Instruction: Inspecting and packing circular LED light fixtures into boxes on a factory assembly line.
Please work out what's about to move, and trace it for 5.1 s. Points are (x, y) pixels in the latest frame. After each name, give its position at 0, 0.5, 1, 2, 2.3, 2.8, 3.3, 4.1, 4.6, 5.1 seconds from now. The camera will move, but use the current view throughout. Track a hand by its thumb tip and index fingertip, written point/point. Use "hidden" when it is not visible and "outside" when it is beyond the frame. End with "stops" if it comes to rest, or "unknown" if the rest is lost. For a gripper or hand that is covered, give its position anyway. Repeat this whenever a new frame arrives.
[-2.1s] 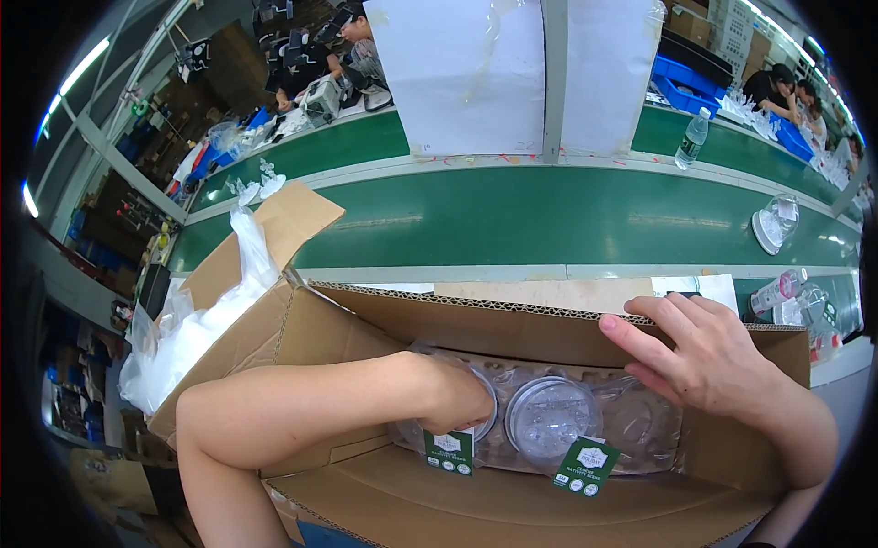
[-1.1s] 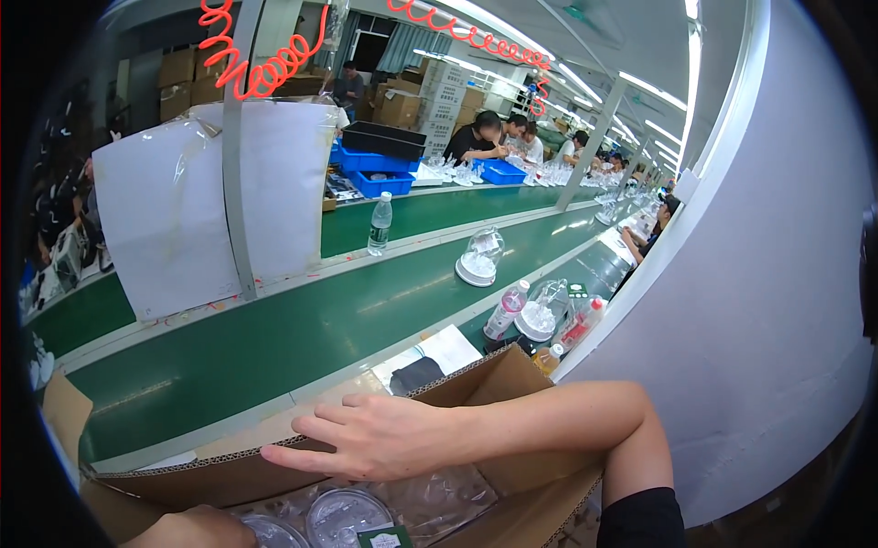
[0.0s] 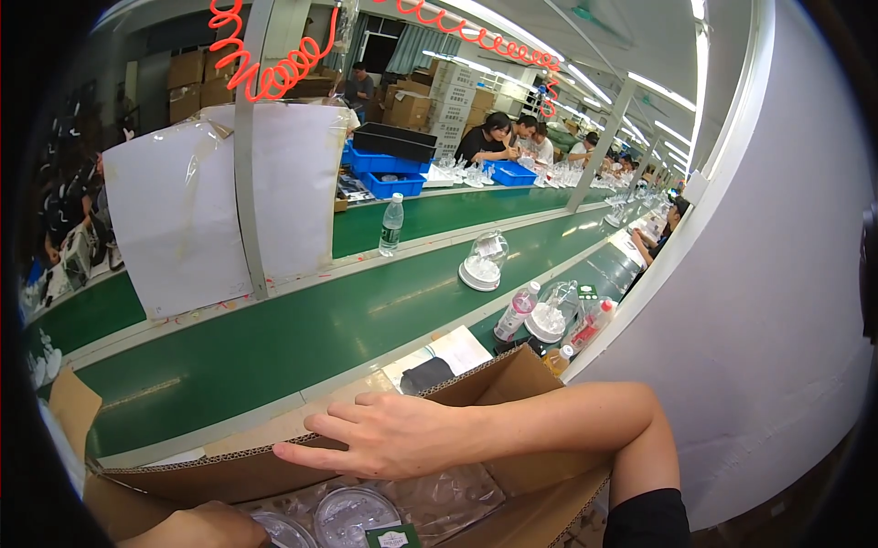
left hand: outside/(241, 546) outside/(246, 544) outside outside outside outside/(264, 546) outside/(260, 545) outside outside outside

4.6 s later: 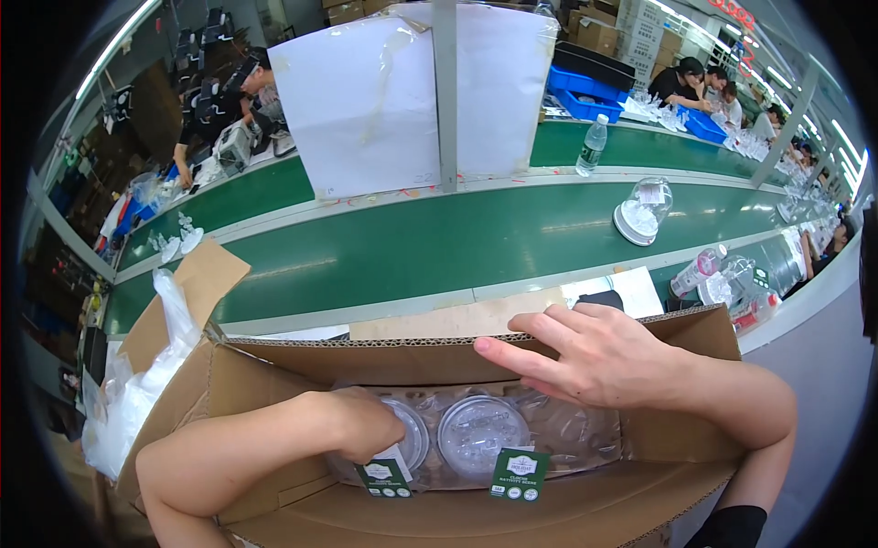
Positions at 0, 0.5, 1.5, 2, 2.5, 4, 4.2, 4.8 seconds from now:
clear dome LED light with white base: (642, 211) (642, 211) (642, 211) (642, 211) (642, 211) (642, 211) (642, 211) (605, 188)
left hand: (367, 447)/(373, 447) (368, 443)/(371, 439) (375, 425)/(370, 420) (393, 435)/(379, 420) (397, 435)/(390, 420) (441, 357)/(417, 344) stops

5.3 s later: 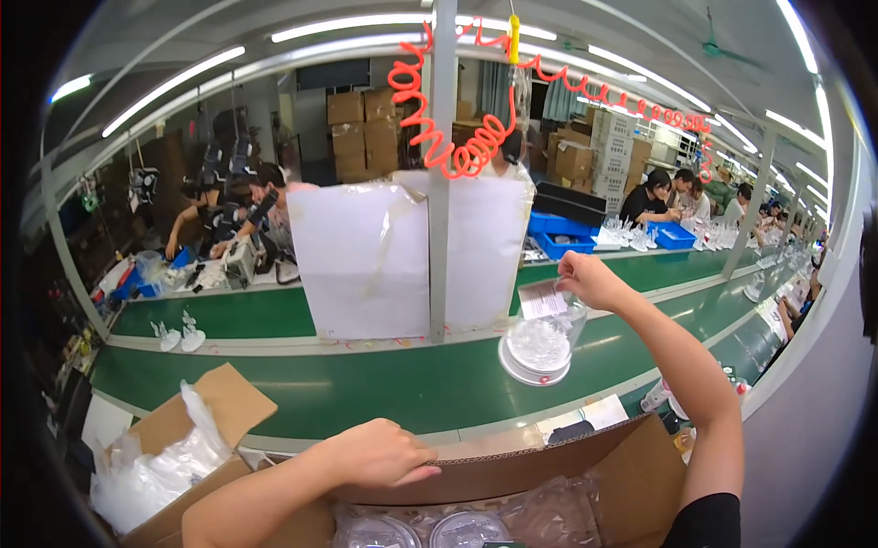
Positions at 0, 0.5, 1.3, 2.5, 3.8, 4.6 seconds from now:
clear dome LED light with white base: (542, 338) outside outside outside (542, 531) (551, 528)
left hand: (437, 472)/(413, 463) (456, 469)/(437, 409) (451, 547)/(439, 490) outside outside outside
right hand: (561, 287)/(563, 275) (548, 258)/(559, 238) (608, 429)/(624, 408) (608, 485)/(613, 474) (578, 499)/(573, 489) (589, 521)/(592, 503)

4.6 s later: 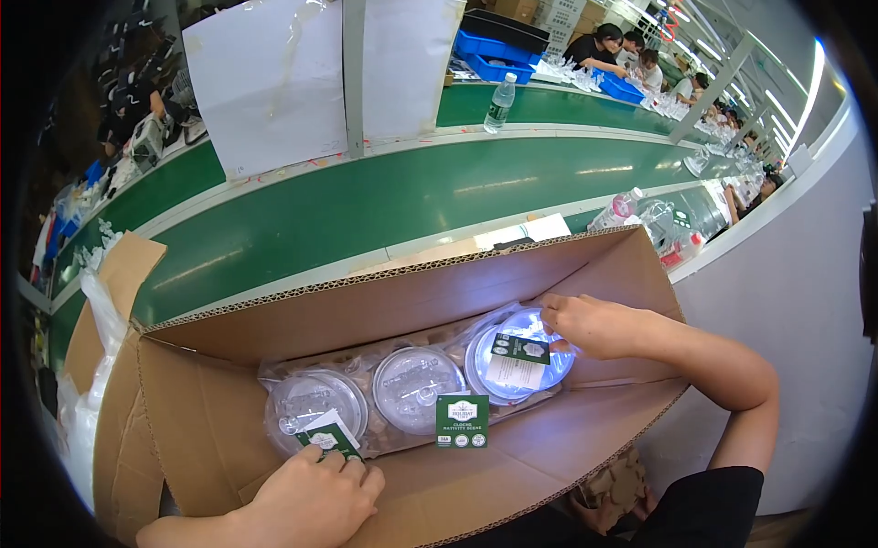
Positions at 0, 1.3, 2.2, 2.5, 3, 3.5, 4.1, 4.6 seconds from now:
clear dome LED light with white base: (519, 356) (516, 359) (495, 359) (496, 354) (487, 347) (490, 347) (484, 324) (484, 324)
long open cardboard box: (405, 390) (405, 390) (405, 390) (405, 390) (405, 390) (405, 390) (396, 370) (390, 335)
left hand: (375, 511)/(357, 484) (339, 518)/(335, 498) (346, 534)/(331, 526) (352, 526)/(335, 516) (356, 512)/(333, 494) (346, 508)/(333, 488) (184, 470)/(148, 392) (163, 432)/(155, 377)
right hand: (555, 352)/(556, 329) (527, 371)/(525, 350) (503, 372)/(500, 352) (523, 369)/(514, 348) (518, 384)/(498, 364) (513, 373)/(502, 368) (614, 285)/(623, 217) (628, 279)/(619, 216)

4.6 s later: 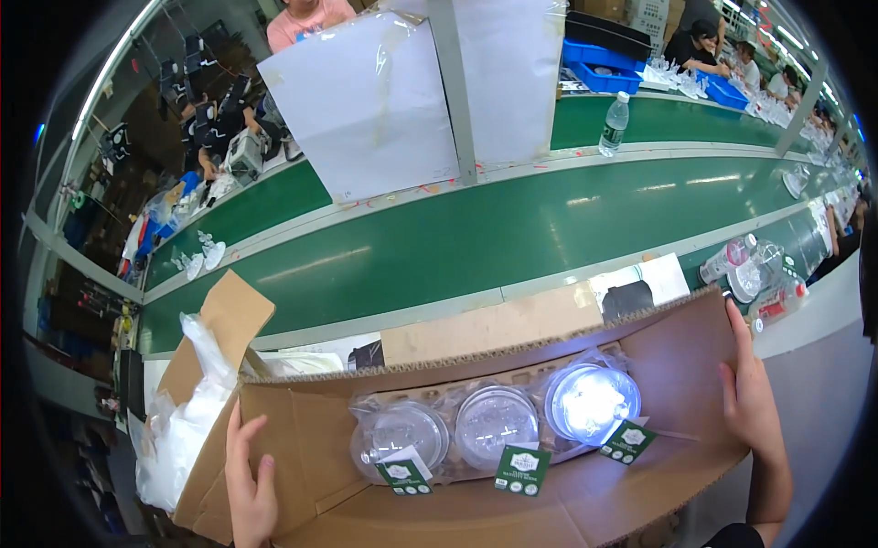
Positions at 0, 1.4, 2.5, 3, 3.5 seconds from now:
long open cardboard box: (494, 432) (478, 391) (475, 388) (472, 385) hidden
clear plastic bag: hidden (226, 415) (207, 421) (195, 424) (186, 429)
left hand: (266, 465)/(262, 422) (218, 474)/(212, 447) (181, 460)/(185, 440) (172, 448)/(171, 450) (150, 417)/(145, 414)
right hand: (727, 369)/(733, 304) (618, 338)/(595, 286) (562, 333)/(521, 303) (538, 330)/(487, 304) unknown

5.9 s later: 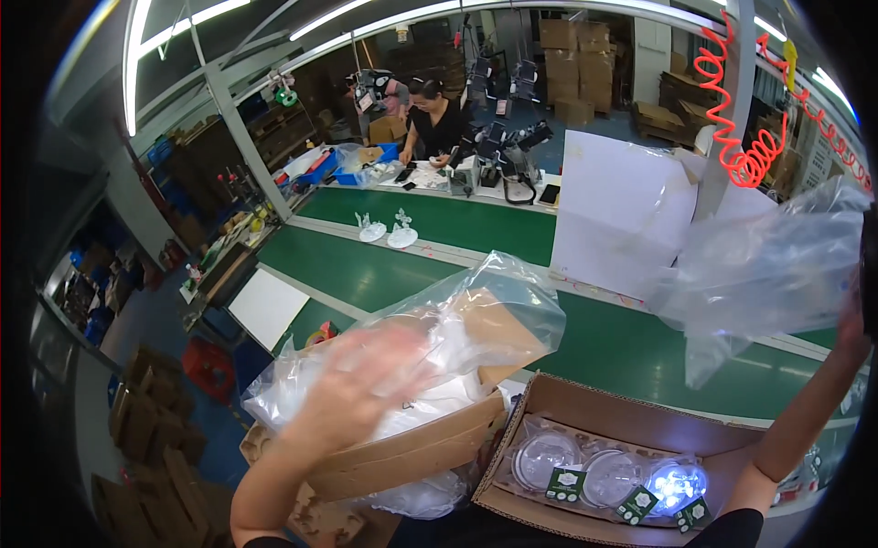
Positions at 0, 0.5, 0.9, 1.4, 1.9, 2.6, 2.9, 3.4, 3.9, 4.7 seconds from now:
clear plastic bag: (637, 332) (753, 381) (735, 407) (665, 419) (712, 437) (680, 459) (683, 446) (640, 466) (640, 472) (617, 475)
left hand: (397, 388)/(425, 354) (420, 407)/(416, 368) (660, 426)/(683, 347) (568, 418)/(550, 399) (539, 398)/(552, 388) (548, 386)/(549, 375) (552, 450)/(584, 416) (522, 506)/(570, 469) (525, 503)/(560, 478) (488, 493)/(507, 484)

